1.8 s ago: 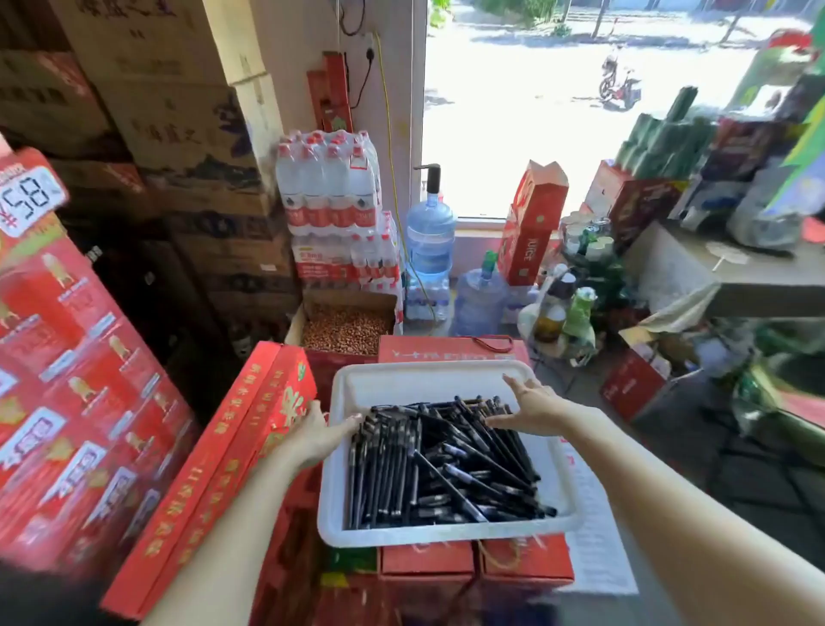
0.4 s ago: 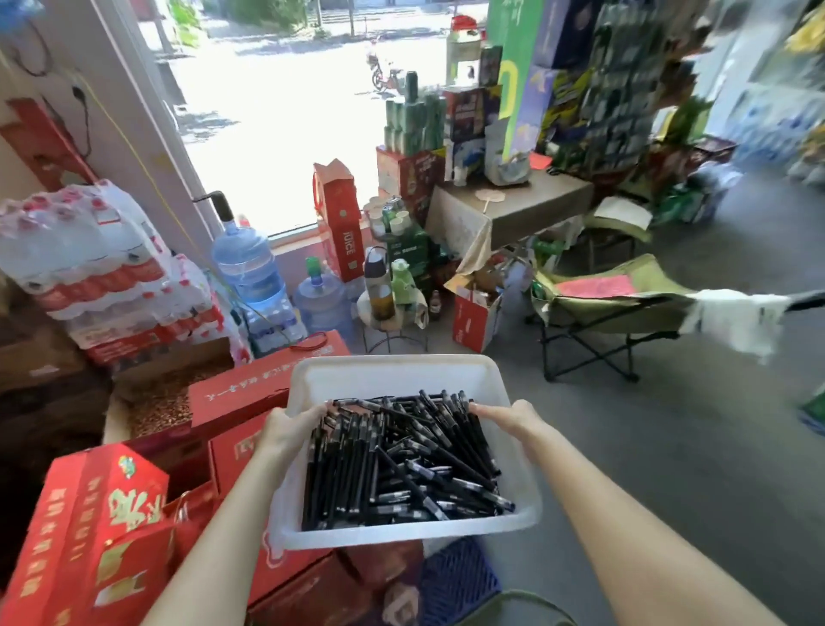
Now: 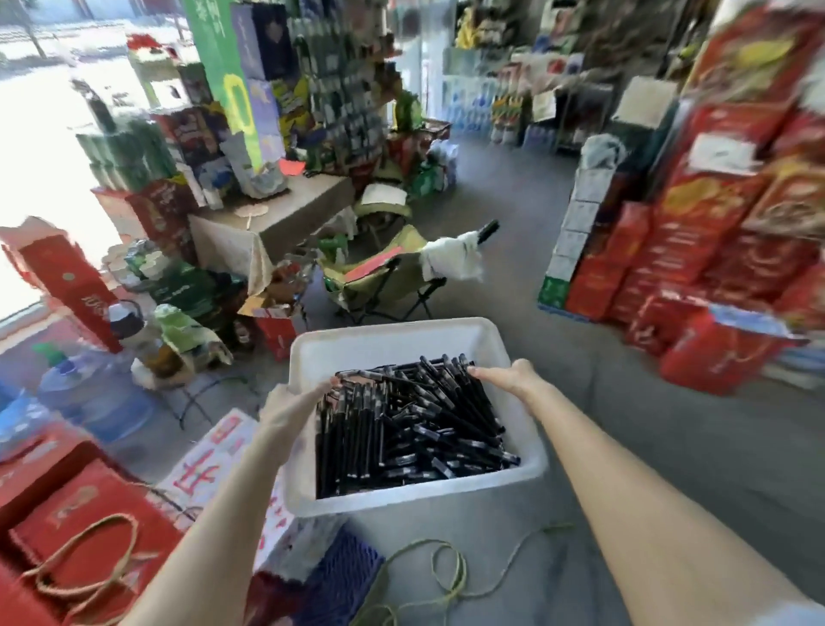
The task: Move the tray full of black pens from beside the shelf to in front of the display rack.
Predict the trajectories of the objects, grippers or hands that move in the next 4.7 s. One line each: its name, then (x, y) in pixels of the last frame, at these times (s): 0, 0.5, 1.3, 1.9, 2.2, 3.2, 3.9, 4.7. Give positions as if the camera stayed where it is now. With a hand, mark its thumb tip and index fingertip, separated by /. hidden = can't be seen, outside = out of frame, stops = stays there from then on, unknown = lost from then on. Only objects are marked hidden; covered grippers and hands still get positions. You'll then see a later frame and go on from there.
white plastic tray of black pens: (410, 416) outside outside hidden hidden hidden hidden hidden
left hand: (340, 372)/(316, 403) (801, 468)/(716, 455) outside unknown
right hand: (467, 364)/(505, 366) outside unknown

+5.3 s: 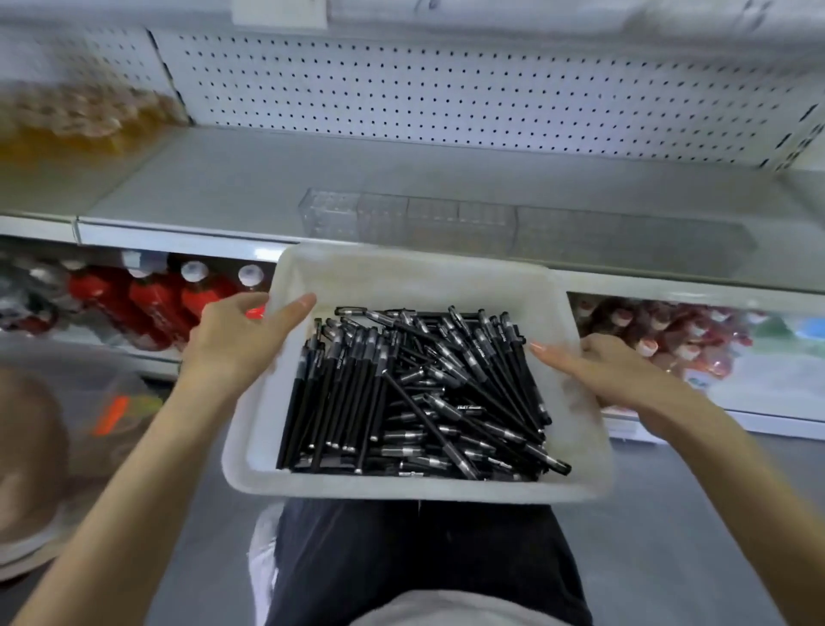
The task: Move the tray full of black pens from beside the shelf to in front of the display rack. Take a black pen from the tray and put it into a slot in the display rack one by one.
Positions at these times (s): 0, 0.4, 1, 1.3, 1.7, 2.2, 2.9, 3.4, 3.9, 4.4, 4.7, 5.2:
white plastic tray of black pens: (419, 374) (421, 363) (466, 365) (457, 357) (480, 374) (482, 378) (477, 378) (474, 379) (478, 372) stops
black capped pen: hidden hidden hidden hidden hidden hidden hidden (472, 329) (405, 262) (342, 243) (327, 189) (321, 138)
left hand: (318, 288)/(278, 291) (354, 256)/(305, 249) (375, 264)/(333, 268) (361, 266)/(355, 273) (369, 281)/(363, 290) (349, 280)/(358, 304) (339, 281)/(346, 311) (340, 282)/(346, 316) (376, 222)/(385, 213) (339, 196)/(347, 193) (259, 178)/(268, 176) (298, 191)/(314, 187)
right hand: (523, 340)/(538, 367) (530, 310)/(546, 338) (564, 310)/(595, 319) (557, 296)/(585, 303) (469, 276)/(475, 274) (431, 294)/(441, 300) (440, 299)/(443, 291) (459, 315)/(464, 314) (424, 288)/(424, 287) (329, 240)/(329, 223) (319, 180)/(325, 152) (320, 133)/(329, 94)

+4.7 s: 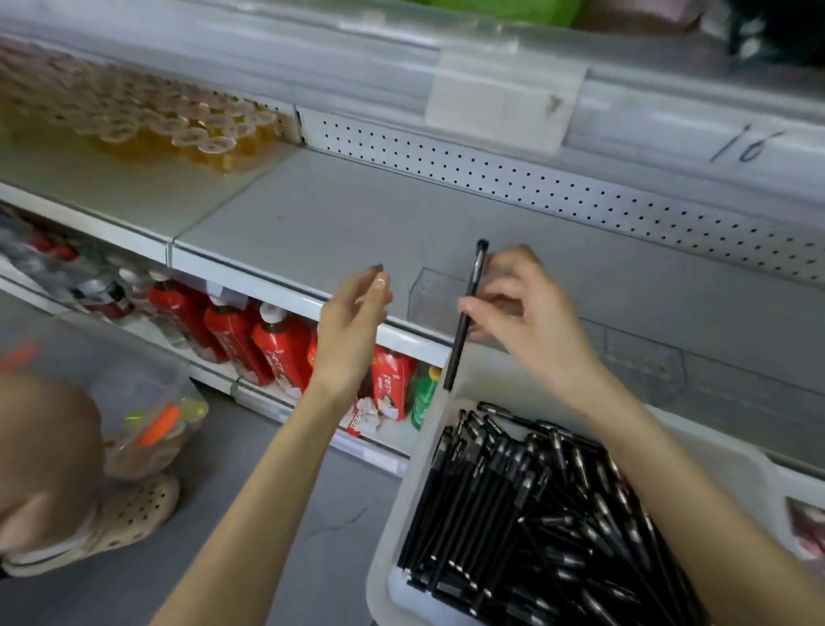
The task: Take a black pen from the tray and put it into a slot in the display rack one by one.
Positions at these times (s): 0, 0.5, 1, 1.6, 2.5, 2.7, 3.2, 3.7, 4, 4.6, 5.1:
white plastic tray of black pens: (583, 536) (583, 536) (583, 536) (583, 536) (570, 552) (573, 555) (568, 542) (560, 523) stops
black capped pen: (465, 315) (460, 229) (440, 257) stops
black capped pen: hidden hidden hidden hidden hidden hidden (457, 532) (517, 350) (496, 245) (469, 245) (458, 249)
left hand: (381, 275)/(387, 265) (412, 274)/(427, 266) (415, 275)/(427, 264) (404, 269)/(410, 267) (447, 423)/(463, 415) (446, 422)/(458, 409) (431, 425)/(448, 409) (392, 371)/(375, 343) (424, 275)/(397, 245) (433, 284)/(429, 268) (433, 286)/(431, 271)
right hand: (457, 300)/(478, 276) (459, 222)/(482, 178) (435, 249)/(444, 197) (498, 307)/(521, 261) (490, 475)/(494, 450) (487, 485)/(493, 454) (456, 489)/(463, 463) (544, 310)/(574, 297) (509, 217)/(545, 195) (471, 218)/(492, 195) (454, 231)/(470, 187)

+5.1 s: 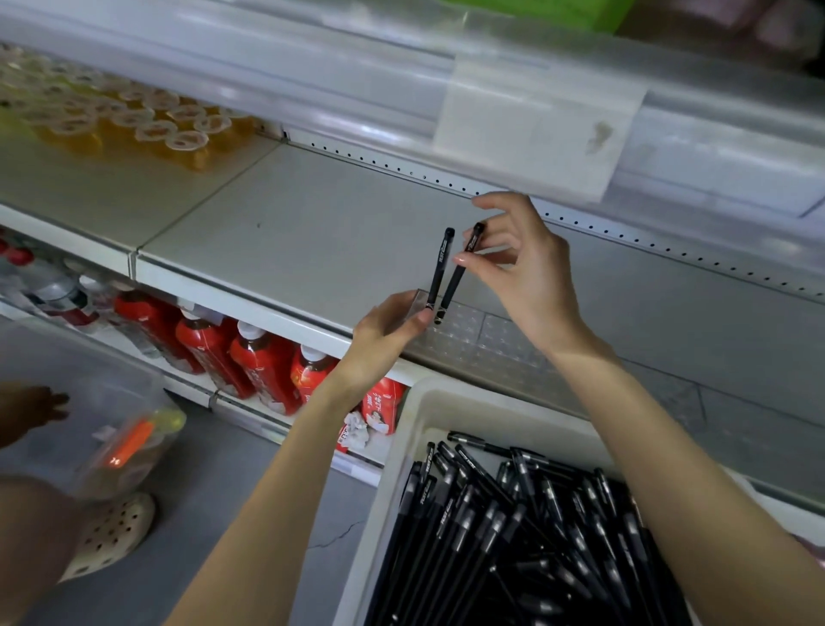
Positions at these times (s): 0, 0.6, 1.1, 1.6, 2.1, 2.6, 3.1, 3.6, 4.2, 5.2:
white plastic tray of black pens: (567, 555) (567, 555) (567, 555) (552, 598) (560, 606) (568, 607) (573, 609) (579, 617) outside (580, 563)
black capped pen: hidden hidden hidden hidden hidden (456, 620) (452, 602) (431, 602) (427, 599) (559, 282)
left hand: (429, 311)/(427, 291) (428, 311)/(426, 293) (430, 306)/(417, 283) (447, 452)/(407, 405) (441, 468)/(440, 438) (450, 469)/(438, 441) (445, 467)/(434, 441) (443, 465)/(436, 442) (437, 464)/(432, 437) (406, 339)/(375, 302)
right hand: (455, 254)/(474, 206) (450, 272)/(469, 208) (475, 301)/(498, 236) (523, 504)/(526, 474) (505, 546)/(504, 499) (499, 584)/(493, 527) (483, 578)/(486, 547) (459, 552)/(468, 530) (442, 561)/(454, 538) (570, 253)/(598, 236)

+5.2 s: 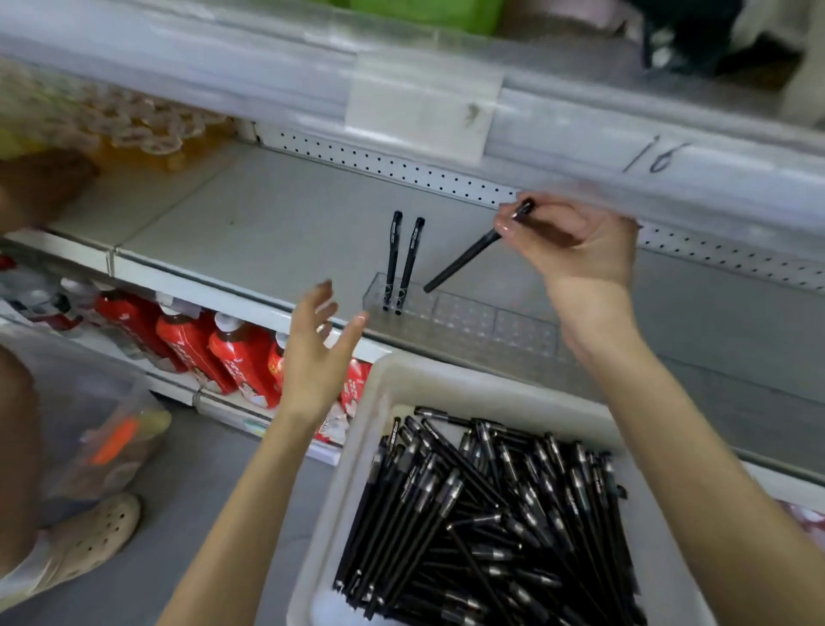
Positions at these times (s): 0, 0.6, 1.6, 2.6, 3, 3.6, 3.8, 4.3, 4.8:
white plastic tray of black pens: (505, 523) (505, 523) (505, 523) (518, 553) (518, 546) (516, 540) (514, 539) (508, 513) (508, 513)
black capped pen: (478, 247) (436, 254) (422, 266) stops
black capped pen: hidden hidden hidden hidden (412, 555) (403, 548) (406, 533) (486, 243) (451, 245)
left hand: (361, 313)/(334, 282) (397, 282)/(389, 261) (397, 285)/(390, 266) (391, 420)/(398, 398) (389, 422)/(396, 401) (384, 420)/(391, 403) (387, 414)/(386, 387) (385, 278)/(359, 247) (394, 288)/(385, 264)
right hand: (490, 223)/(506, 205) (438, 231)/(443, 224) (419, 254)/(425, 240) (431, 500)/(435, 457) (419, 503)/(424, 462) (413, 500)/(422, 481) (415, 493)/(421, 465) (510, 217)/(528, 199) (465, 202)/(474, 193)

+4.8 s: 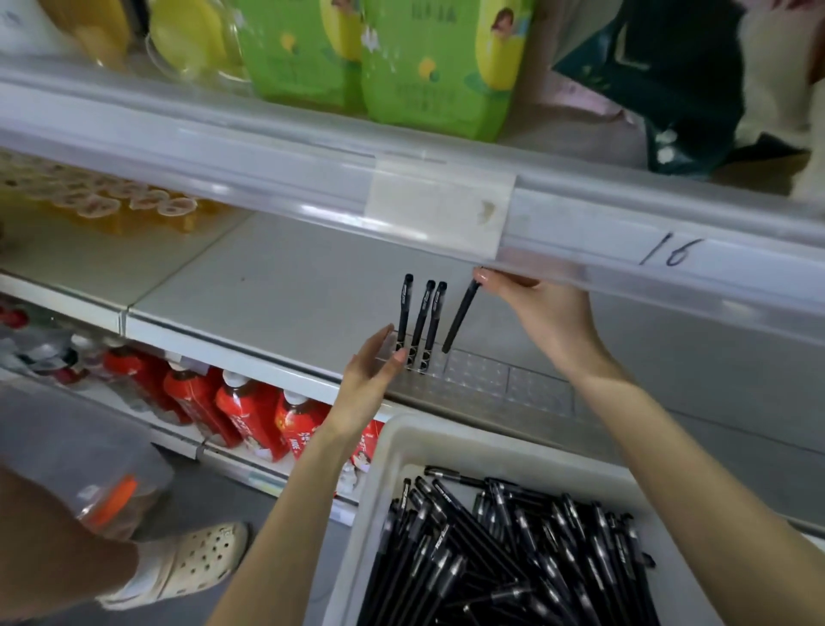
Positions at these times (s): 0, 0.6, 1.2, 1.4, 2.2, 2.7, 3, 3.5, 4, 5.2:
white plastic tray of black pens: (528, 568) (528, 568) (528, 568) (528, 568) (538, 618) (533, 621) (530, 623) outside (508, 610) (523, 521)
black capped pen: (463, 310) (448, 331) stops
black capped pen: hidden hidden hidden hidden hidden hidden hidden outside (444, 540) (469, 333)
left hand: (405, 349)/(395, 322) (407, 350)/(395, 322) (403, 351)/(388, 326) (355, 354)/(336, 335) (387, 488)/(394, 470) (380, 495)/(386, 482) (376, 496)/(385, 482) (374, 498)/(388, 497) (374, 484)/(386, 473) (439, 367)/(419, 322)
right hand: (475, 269)/(485, 262) (447, 313)/(450, 292) (465, 338)/(471, 308) (482, 387)/(489, 355) (425, 552)/(431, 520) (407, 585)/(412, 538) (405, 591)/(405, 548) (392, 592)/(399, 580) (454, 507)/(475, 467) (462, 314)/(483, 285)

